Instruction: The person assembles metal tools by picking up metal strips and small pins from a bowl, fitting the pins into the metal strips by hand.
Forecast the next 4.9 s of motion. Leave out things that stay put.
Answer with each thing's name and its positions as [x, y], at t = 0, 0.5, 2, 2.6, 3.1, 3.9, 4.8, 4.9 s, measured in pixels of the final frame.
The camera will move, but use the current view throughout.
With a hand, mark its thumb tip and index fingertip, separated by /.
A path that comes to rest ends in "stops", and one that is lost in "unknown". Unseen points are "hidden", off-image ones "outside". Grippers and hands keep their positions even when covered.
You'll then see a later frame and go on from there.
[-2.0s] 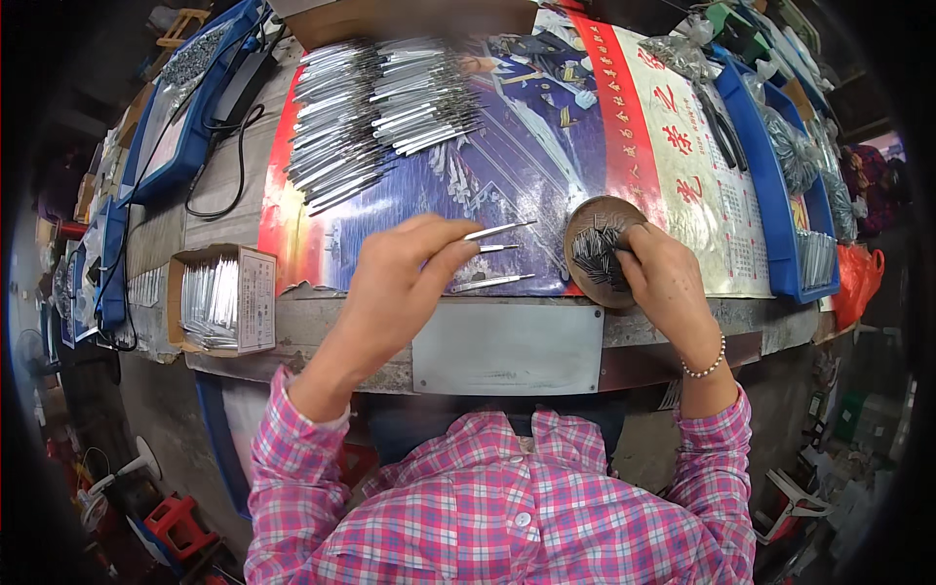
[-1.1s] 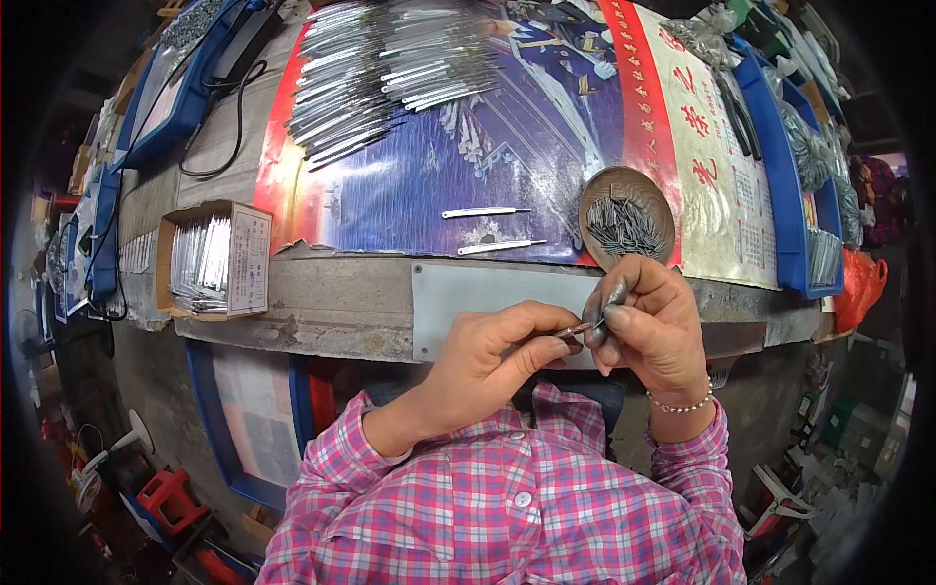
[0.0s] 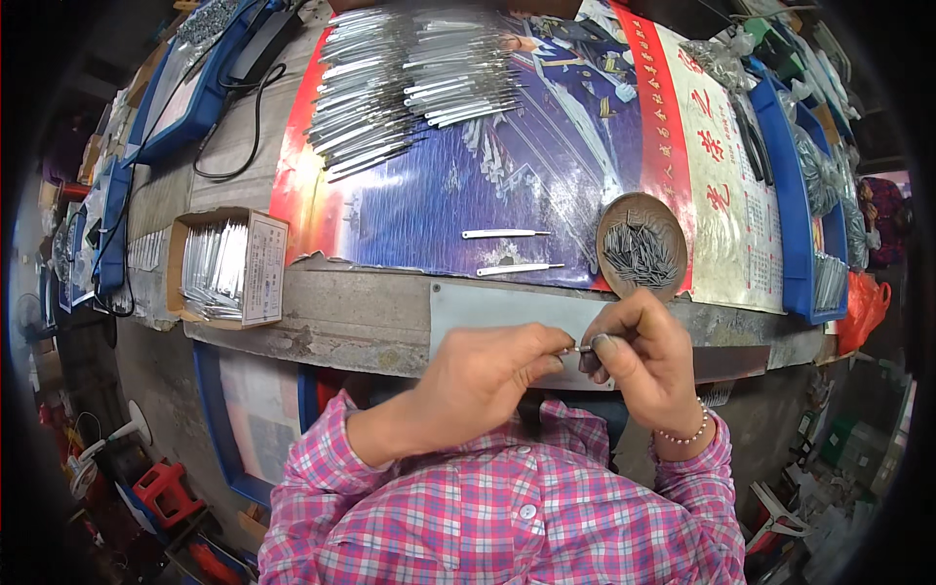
flat silver metal strip: [503, 233] [503, 233] [561, 343] [555, 347] [556, 353] [560, 357] [449, 30] hidden
left hand: [550, 359]/[567, 340] [448, 49]/[453, 41] [562, 353]/[567, 336] [548, 358]/[557, 340] [548, 361]/[554, 348] [539, 361]/[549, 349] [445, 37]/[447, 33] [438, 38]/[441, 34]
right hand: [601, 342]/[599, 332] [629, 300]/[633, 286] [626, 314]/[609, 313] [610, 341]/[593, 334] [608, 356]/[603, 327] [594, 366]/[595, 344] [615, 352]/[619, 339] [627, 352]/[634, 342]

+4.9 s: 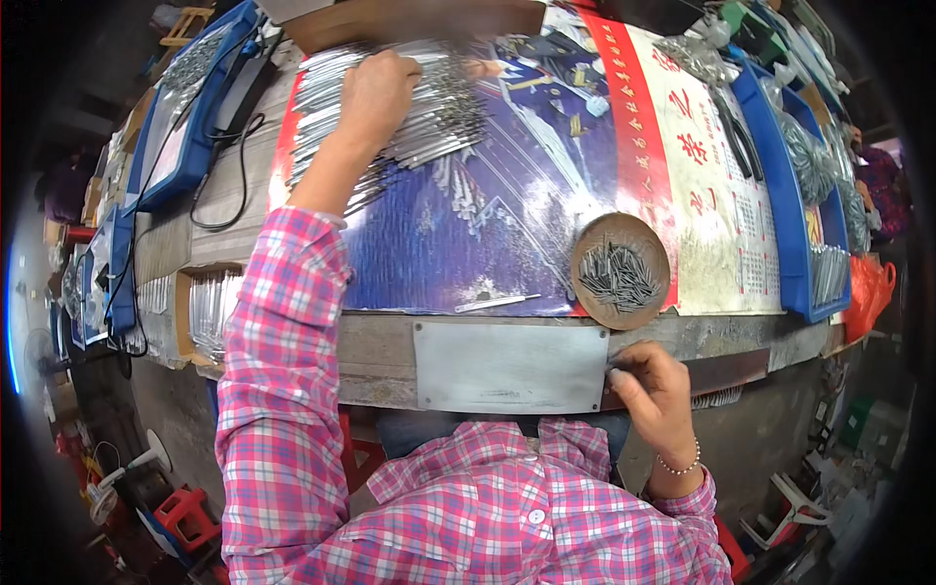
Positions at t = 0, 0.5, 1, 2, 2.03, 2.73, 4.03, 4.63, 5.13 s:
flat silver metal strip: [496, 301] hidden hidden [476, 375] [480, 377] [490, 391] [536, 421] [533, 421] [539, 412]
left hand: [415, 72]/[418, 66] [421, 300]/[441, 260] [479, 305]/[485, 285] [487, 386]/[486, 376] [495, 387]/[493, 378] [516, 401]/[530, 372] [530, 419]/[532, 411] [532, 423]/[537, 414] [539, 412]/[544, 404]
right hand: [617, 373]/[624, 363] [600, 358]/[614, 352] [599, 342]/[615, 349] [658, 292]/[668, 278] [654, 281]/[664, 269] [650, 271]/[657, 262] [575, 419]/[578, 403] [569, 418]/[571, 390] [576, 407]/[582, 380]

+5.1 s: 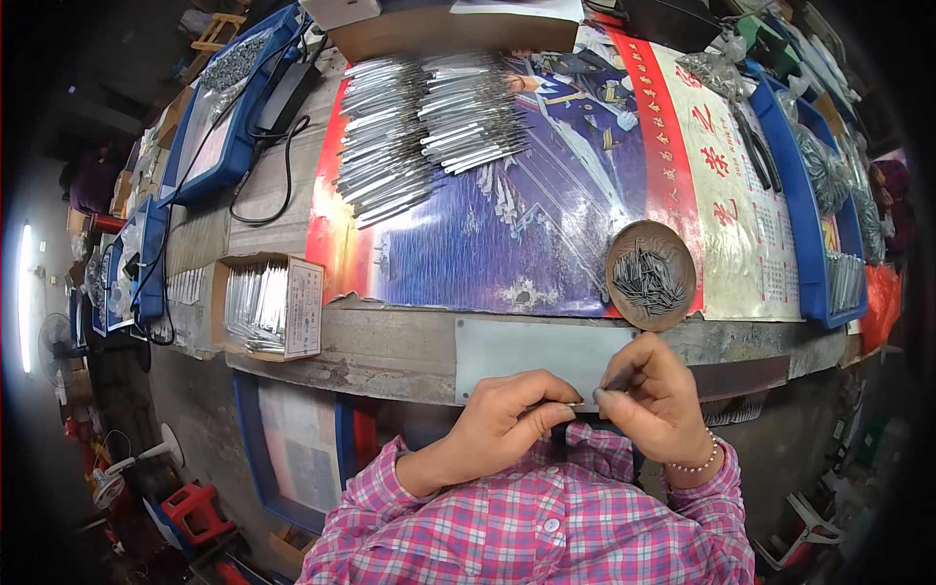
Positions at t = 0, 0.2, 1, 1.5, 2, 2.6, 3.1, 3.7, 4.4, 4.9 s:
handful of silver metal strips: hidden hidden hidden hidden hidden hidden [267, 277] [224, 282] [524, 250] [492, 257]
left hand: [567, 409]/[571, 401] [567, 411]/[570, 402] [447, 105]/[449, 90] [278, 333]/[278, 315] [271, 294]/[264, 274] [280, 297]/[263, 277] [269, 289]/[260, 272] [230, 278]/[232, 262] [501, 260]/[508, 244] [256, 334]/[262, 316]
right hand: [603, 402]/[608, 376] [600, 399]/[604, 372] [619, 376]/[627, 371] [646, 373]/[643, 370] [649, 371]/[649, 363] [630, 375]/[637, 368] [624, 377]/[633, 370] [624, 374]/[631, 369] [625, 370]/[631, 367] [632, 369]/[638, 366]

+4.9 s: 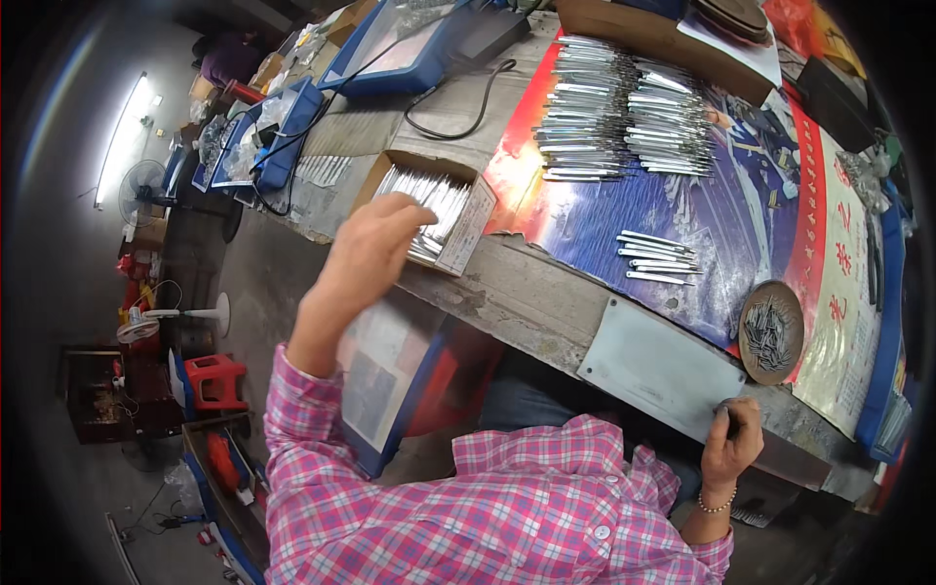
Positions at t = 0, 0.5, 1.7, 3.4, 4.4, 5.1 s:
small bunch of silver metal strips: hidden [425, 241] [632, 398] [679, 401] [665, 369] [665, 392]
left hand: [412, 230]/[428, 216] [412, 244]/[420, 230] [613, 395]/[625, 379] [654, 415]/[659, 407] [657, 380]/[671, 381] [662, 401]/[669, 396]
right hand: [722, 411]/[728, 410] [722, 408]/[727, 408] [676, 410]/[684, 379] [675, 401]/[682, 390] [778, 342]/[788, 336] [789, 334]/[794, 330]

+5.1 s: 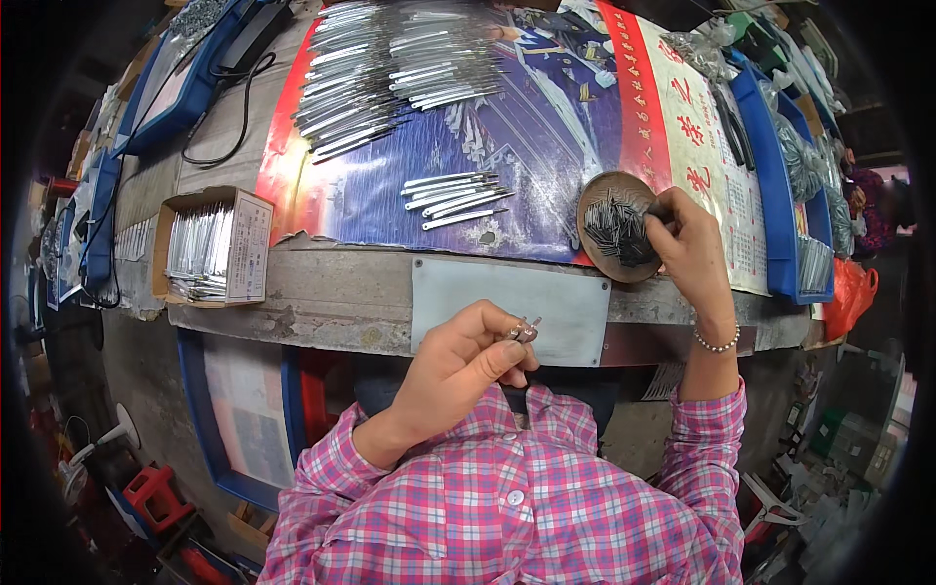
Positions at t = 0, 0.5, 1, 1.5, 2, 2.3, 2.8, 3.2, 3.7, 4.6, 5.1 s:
small bunch of silver metal strips: [515, 336] [513, 344] [515, 346] [533, 353] [524, 336] [524, 332] [520, 331] [525, 338] [525, 342] [523, 347] [531, 342]
left hand: [515, 348]/[523, 338] [526, 350]/[531, 333] [529, 351]/[533, 337] [537, 361]/[542, 345] [525, 342]/[525, 330] [526, 340]/[523, 329] [525, 337]/[524, 326] [530, 343]/[525, 334] [531, 347]/[531, 336] stops
right hand: [650, 221]/[655, 215] [597, 311]/[592, 293] [577, 320]/[574, 311] [573, 342]/[577, 332] [640, 231]/[650, 220] [641, 235]/[653, 229] [644, 226]/[648, 212] [631, 234]/[638, 225] [625, 264]/[622, 260] [553, 334]/[562, 317] [556, 331]/[570, 319]

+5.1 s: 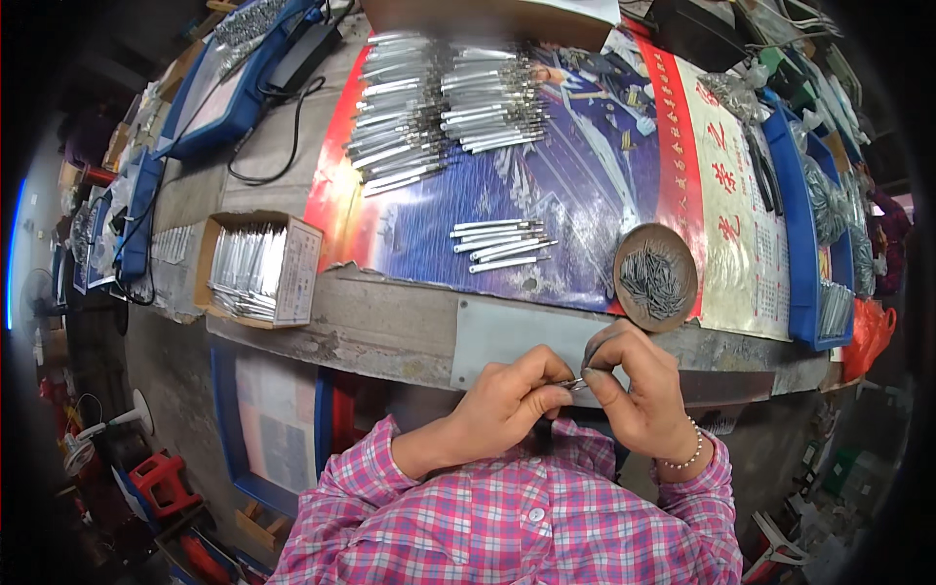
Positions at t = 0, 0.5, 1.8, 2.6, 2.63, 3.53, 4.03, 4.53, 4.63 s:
small bunch of silver metal strips: [563, 385] [581, 352] hidden hidden hidden hidden hidden hidden hidden
flat silver metal strip: hidden hidden hidden [498, 224] [498, 223] [523, 369] [556, 373] stops
left hand: [567, 394]/[562, 382] [580, 358]/[587, 335] [519, 128]/[524, 115] [486, 233]/[482, 221] [486, 231]/[482, 219] [519, 380]/[527, 361] [556, 383]/[565, 368] stops
right hand: [587, 377]/[601, 366] [627, 363]/[627, 347] [631, 377]/[642, 369] [637, 366]/[649, 363] [639, 366]/[649, 363] [665, 266]/[671, 258] [687, 283]/[679, 277] [610, 351]/[608, 348] [607, 352]/[608, 348]

